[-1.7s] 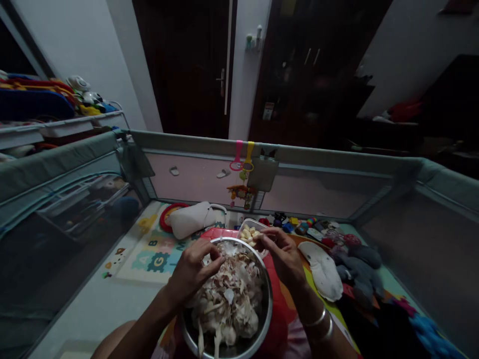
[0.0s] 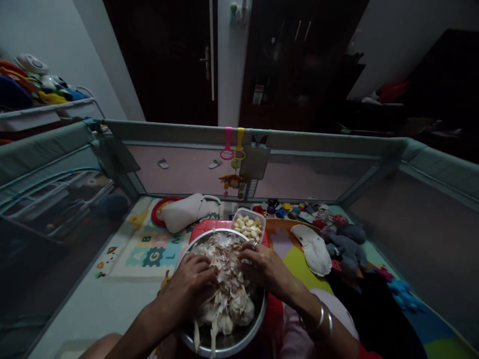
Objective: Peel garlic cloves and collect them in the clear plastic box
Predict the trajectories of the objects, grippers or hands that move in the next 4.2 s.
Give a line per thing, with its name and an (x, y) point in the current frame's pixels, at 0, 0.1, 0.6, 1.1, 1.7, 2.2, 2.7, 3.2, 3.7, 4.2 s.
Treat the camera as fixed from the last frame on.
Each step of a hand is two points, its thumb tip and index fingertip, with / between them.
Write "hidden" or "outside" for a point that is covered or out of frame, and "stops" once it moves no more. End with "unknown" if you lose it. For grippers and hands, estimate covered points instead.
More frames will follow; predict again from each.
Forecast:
left hand: (215, 283)/(217, 286) (213, 280)/(216, 283) (207, 264)/(214, 266) (202, 260)/(213, 260) (185, 255)/(191, 255) (195, 254)/(198, 256) (184, 255)/(204, 252) (194, 253)/(204, 246) (197, 259)/(207, 254) (212, 267)/(215, 267)
right hand: (241, 263)/(239, 264) (240, 262)/(237, 262) (231, 261)/(228, 252) (236, 252)/(231, 250) (207, 285)/(205, 275) (214, 277)/(211, 262) (219, 292)/(215, 293) (215, 325)/(209, 328) (244, 306)/(249, 298) (241, 328)/(247, 301)

